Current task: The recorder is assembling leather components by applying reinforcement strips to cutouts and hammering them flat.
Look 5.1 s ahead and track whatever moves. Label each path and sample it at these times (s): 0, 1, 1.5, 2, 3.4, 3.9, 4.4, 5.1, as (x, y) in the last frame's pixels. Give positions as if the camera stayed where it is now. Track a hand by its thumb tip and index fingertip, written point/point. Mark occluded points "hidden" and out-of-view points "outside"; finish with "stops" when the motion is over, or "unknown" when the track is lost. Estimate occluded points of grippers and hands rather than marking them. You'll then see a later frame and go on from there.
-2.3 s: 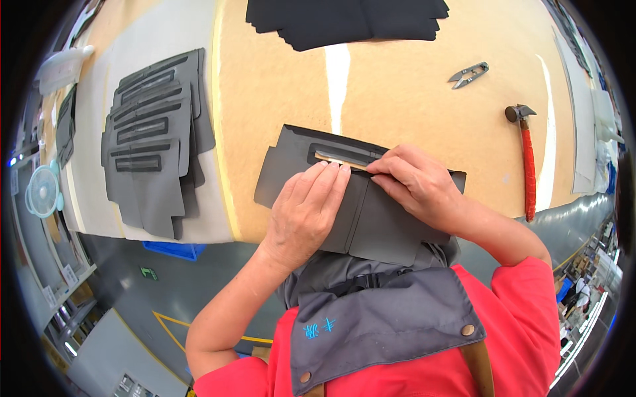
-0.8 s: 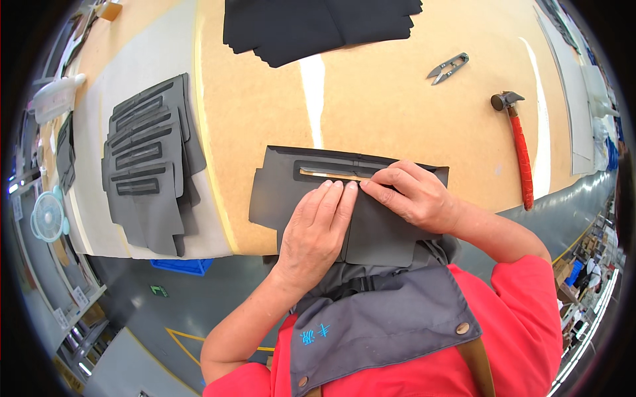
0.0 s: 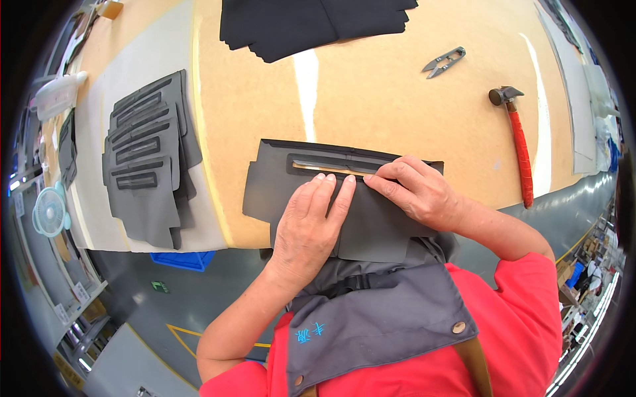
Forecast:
gray and black slotted leather panel: (350, 201) (349, 201) (344, 199) (341, 200) (342, 202) (335, 193) (298, 148) (313, 123)
left hand: (330, 209)/(351, 179) (355, 212)/(370, 181) (364, 214)/(383, 185) (369, 218)/(392, 186) (371, 218)/(386, 185) (351, 212)/(378, 186) (281, 148)/(296, 133) (258, 176)/(251, 174)
right hand: (391, 193)/(371, 177) (407, 192)/(387, 178) (419, 194)/(401, 180) (426, 202)/(408, 181) (430, 207)/(411, 186) (424, 176)/(411, 165) (360, 166)/(348, 157) (288, 171)/(291, 166)

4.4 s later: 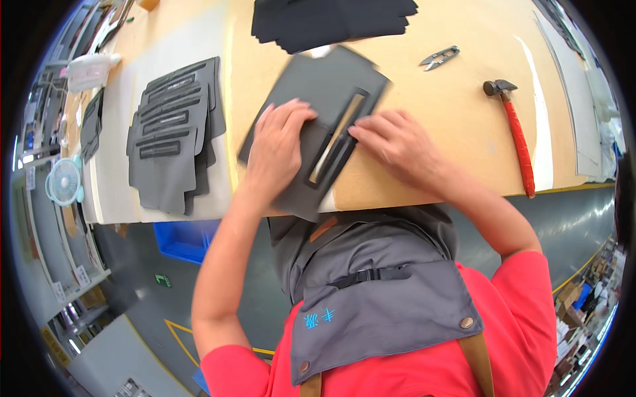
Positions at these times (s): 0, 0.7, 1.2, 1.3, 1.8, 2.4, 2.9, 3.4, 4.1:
gray and black slotted leather panel: (312, 127) (326, 107) (323, 108) (324, 108) (326, 110) (330, 113) (328, 114) (325, 116) (326, 119)
left hand: (297, 127)/(311, 114) (274, 153)/(269, 151) (276, 152)/(269, 149) (275, 153)/(269, 149) (275, 152)/(269, 152) (272, 153)/(268, 149) (275, 173)/(281, 150) (281, 179)/(286, 153) (283, 185)/(294, 159)
right hand: (366, 147)/(355, 137) (302, 149)/(305, 144) (305, 153)/(293, 147) (307, 155)/(292, 149) (314, 163)/(292, 151) (314, 163)/(288, 150) (324, 164)/(296, 149) (329, 162)/(314, 151) (335, 165)/(323, 153)

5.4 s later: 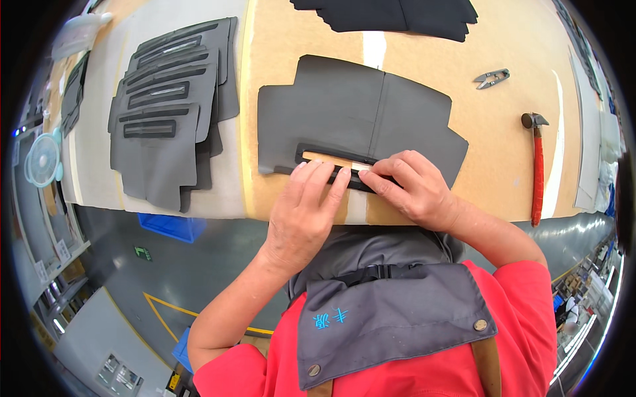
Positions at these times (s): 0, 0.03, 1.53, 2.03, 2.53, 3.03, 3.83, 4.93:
gray and black slotted leather panel: (365, 121) (365, 122) (364, 130) (365, 131) (363, 131) (365, 132) (370, 137) (370, 136)
left hand: (326, 198)/(343, 169) (328, 199)/(345, 170) (331, 208)/(351, 182) (327, 208)/(347, 181) (329, 208)/(354, 179) (343, 210)/(368, 181) (361, 216)/(380, 188) (374, 224)/(397, 196)
right hand: (384, 183)/(369, 172) (384, 183)/(369, 172) (393, 199)/(375, 180) (391, 199)/(375, 180) (399, 198)/(383, 180) (406, 199)/(387, 183) (414, 203)/(399, 190) (427, 211)/(414, 196)

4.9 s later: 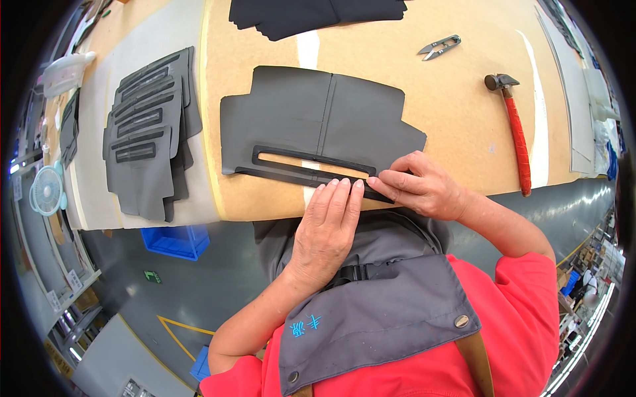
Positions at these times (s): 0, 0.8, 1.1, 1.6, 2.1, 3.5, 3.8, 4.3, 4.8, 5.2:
gray and black slotted leather panel: (323, 129) (331, 120) (331, 118) (331, 108) (328, 109) (326, 116) (308, 50) outside stops
gray and black slotted leather panel: (140, 173) (140, 173) (140, 173) (140, 173) (140, 173) (140, 173) (140, 173) (140, 173) (136, 181) (308, 154)
red-handled hammer: (516, 128) (495, 125) (393, 158) (401, 159) (413, 157) (504, 127) stops
left hand: (343, 214)/(359, 183) (323, 199)/(326, 176) (323, 197)/(322, 173) (325, 189)/(325, 165) (322, 189)/(323, 166) (300, 195)/(278, 162) (213, 69)/(207, 64) (290, 103)/(287, 88) (263, 204)/(256, 194) (282, 157)/(269, 129)
right hand: (397, 194)/(376, 180) (477, 141)/(485, 121) (398, 162)/(363, 138) (399, 166)/(367, 137) (400, 169)/(366, 144) (413, 159)/(402, 145) (399, 0)/outside (221, 48)/(221, 42) (174, 149)/(172, 136) (406, 105)/(408, 100)

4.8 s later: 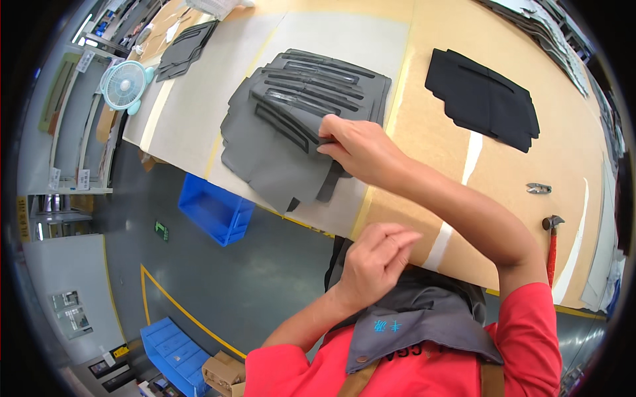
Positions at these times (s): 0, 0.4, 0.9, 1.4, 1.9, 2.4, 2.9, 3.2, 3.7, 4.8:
gray and black slotted leather panel: (278, 151) (453, 224) (465, 235) (464, 235) (464, 232) (464, 231) (458, 236) (456, 237) (454, 238) (451, 242)
left hand: (409, 245)/(416, 236) (426, 215)/(433, 191) (433, 224)/(442, 193) (431, 228)/(437, 187) (431, 231)/(435, 188) (431, 229)/(435, 186) (439, 208)/(442, 180) (444, 211)/(448, 183) (453, 219)/(458, 192) (459, 231)/(469, 205)
right hand: (333, 150)/(337, 138) (504, 216)/(505, 212) (452, 183)/(455, 179) (451, 191)/(449, 180) (452, 203)/(446, 179) (449, 195)/(444, 175) (460, 205)/(450, 185) (465, 207)/(456, 188) (468, 213)/(465, 200) (479, 230)/(476, 211)

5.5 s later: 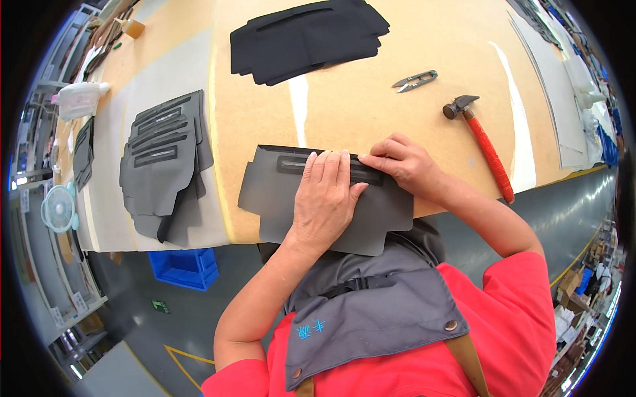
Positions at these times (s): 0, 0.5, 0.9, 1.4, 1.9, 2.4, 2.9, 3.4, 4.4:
gray and black slotted leather panel: (326, 199) (326, 198) (326, 200) (326, 180) (335, 165) (334, 166) (334, 164) (330, 161) (334, 158)
metal thread snips: (415, 80) (415, 80) (415, 80) (413, 72) (316, 121) (324, 125) (329, 167) (332, 160) (347, 129)
left hand: (359, 184)/(351, 153) (371, 186)/(368, 156) (372, 186)/(369, 156) (286, 169)/(282, 156) (302, 164)/(302, 161) (292, 168)/(297, 169) (300, 169)/(305, 170) (304, 172)/(308, 172) (288, 167)/(295, 165)
right hand: (382, 167)/(362, 154) (398, 171)/(380, 159) (401, 165)/(386, 158) (418, 82)/(421, 75) (315, 134)/(318, 138) (323, 143)/(321, 139) (348, 175)/(333, 155) (347, 165)/(338, 144) (328, 146)/(344, 147)

